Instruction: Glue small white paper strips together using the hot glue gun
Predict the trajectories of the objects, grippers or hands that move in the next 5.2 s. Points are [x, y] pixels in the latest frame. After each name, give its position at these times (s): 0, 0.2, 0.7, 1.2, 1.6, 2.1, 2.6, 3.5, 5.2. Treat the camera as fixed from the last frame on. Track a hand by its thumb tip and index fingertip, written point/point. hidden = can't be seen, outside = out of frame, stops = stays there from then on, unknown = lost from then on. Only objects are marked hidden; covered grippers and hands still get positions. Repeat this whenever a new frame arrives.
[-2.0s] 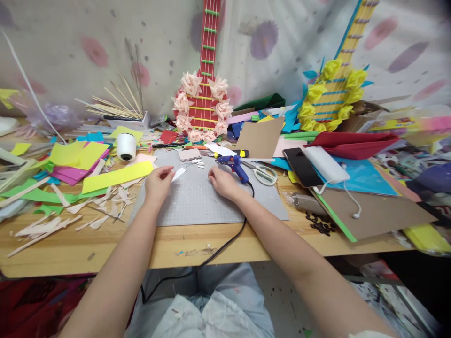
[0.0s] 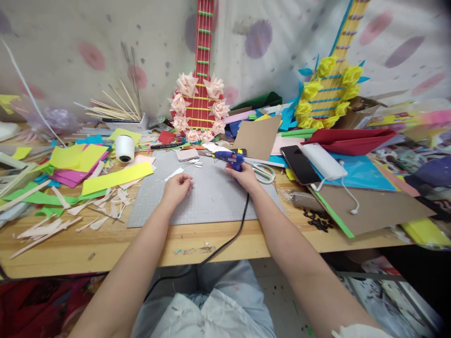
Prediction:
blue hot glue gun: [231, 159] [226, 163] [220, 169] [219, 170] [219, 170] [221, 168] [224, 167] [227, 161] [229, 162]
thin white paper stick: [192, 177] [192, 174] [193, 174] [193, 175] [193, 176] [194, 175] [195, 174] [153, 164] hidden
left hand: [191, 179]/[192, 179] [193, 178]/[193, 179] [193, 178]/[192, 182] [193, 178]/[192, 182] [193, 178]/[192, 183] [193, 179]/[192, 183] [194, 179]/[193, 183] [159, 166]/[162, 169] unknown
right hand: [225, 169]/[227, 166] [220, 173]/[220, 172] [215, 175]/[220, 181] [215, 176]/[221, 182] [214, 176]/[220, 182] [216, 175]/[223, 182] [219, 172]/[224, 179] [228, 174]/[238, 174] [179, 174]/[173, 168]

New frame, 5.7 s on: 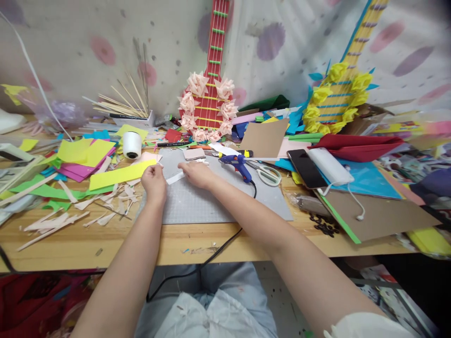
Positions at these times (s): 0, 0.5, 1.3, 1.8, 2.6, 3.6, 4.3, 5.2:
white paper strip: [175, 177] [196, 168] [206, 179] [212, 180] [212, 180] [213, 180] [210, 183] [210, 183]
thin white paper stick: [159, 161] [168, 168] [199, 173] [201, 173] [201, 173] [204, 174] hidden hidden
left hand: [159, 164]/[162, 168] [176, 167]/[170, 166] [201, 173]/[197, 176] [199, 177]/[200, 174] [199, 177]/[201, 175] unknown
right hand: [188, 173]/[179, 169] [198, 179]/[197, 174] [204, 176]/[206, 177] [209, 175]/[212, 177] [209, 176]/[212, 178] [207, 165]/[208, 172] [204, 170]/[207, 176] [202, 172]/[204, 178]

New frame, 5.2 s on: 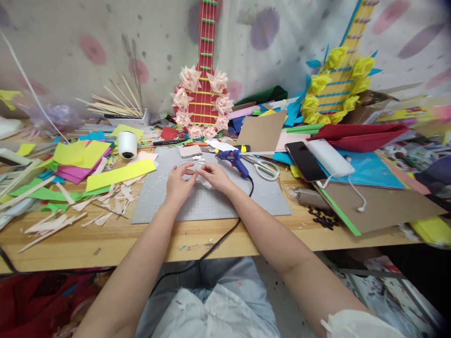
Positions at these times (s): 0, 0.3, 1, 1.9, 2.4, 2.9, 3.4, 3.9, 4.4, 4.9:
white paper strip: [203, 180] [203, 180] [206, 181] [203, 164] [202, 165] [202, 165] [204, 165] [204, 165] [199, 167] [200, 168]
left hand: [196, 174]/[195, 164] [196, 174]/[190, 164] [200, 173]/[201, 161] [195, 168]/[182, 164] [196, 169]/[182, 167] [195, 170]/[185, 167] [196, 167]/[190, 164] [197, 168]/[192, 162] [195, 167]/[186, 163] [196, 168]/[180, 166]
right hand: [197, 169]/[200, 175] [198, 169]/[202, 176] [199, 168]/[203, 175] [205, 166]/[208, 167] [205, 166]/[208, 169] [194, 175]/[203, 163] [196, 174]/[206, 163] [196, 173]/[205, 163] [203, 161]/[206, 165] [203, 163]/[205, 166]

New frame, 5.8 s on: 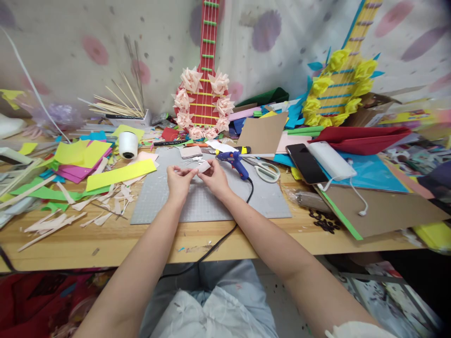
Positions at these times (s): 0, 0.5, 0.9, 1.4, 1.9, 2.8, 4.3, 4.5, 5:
left hand: [197, 170]/[180, 168] [197, 169]/[185, 165] [197, 169]/[183, 167] [200, 171]/[183, 168] [200, 170]/[181, 169] [199, 169]/[185, 167] [199, 168]/[189, 166] [199, 169]/[187, 168] [200, 170]/[182, 169]
right hand: [198, 173]/[204, 166] [199, 172]/[206, 164] [203, 166]/[208, 163] stops

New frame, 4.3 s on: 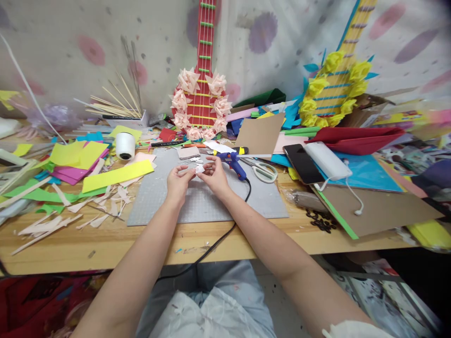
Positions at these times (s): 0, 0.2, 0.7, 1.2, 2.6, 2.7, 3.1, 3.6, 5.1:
blue hot glue gun: [231, 161] [231, 161] [231, 161] [231, 161] [231, 161] [231, 161] [231, 161] [229, 159] [215, 169]
white paper strip: [199, 169] [198, 170] [198, 171] [197, 171] [195, 170] [195, 170] [196, 170] [189, 169] [188, 172]
left hand: [197, 169]/[186, 167] [197, 170]/[185, 169] [198, 170]/[179, 170] [196, 167]/[183, 167] [195, 169]/[178, 169] [195, 169]/[178, 169] [196, 170]/[183, 167] [189, 169]/[175, 169] [188, 169]/[174, 169]
right hand: [197, 173]/[207, 160] [199, 169]/[207, 161] [199, 170]/[207, 162] [195, 174]/[204, 162] [194, 173]/[203, 163] [194, 173]/[203, 163] [198, 172]/[207, 164] [229, 178]/[233, 179] [210, 176]/[212, 177]

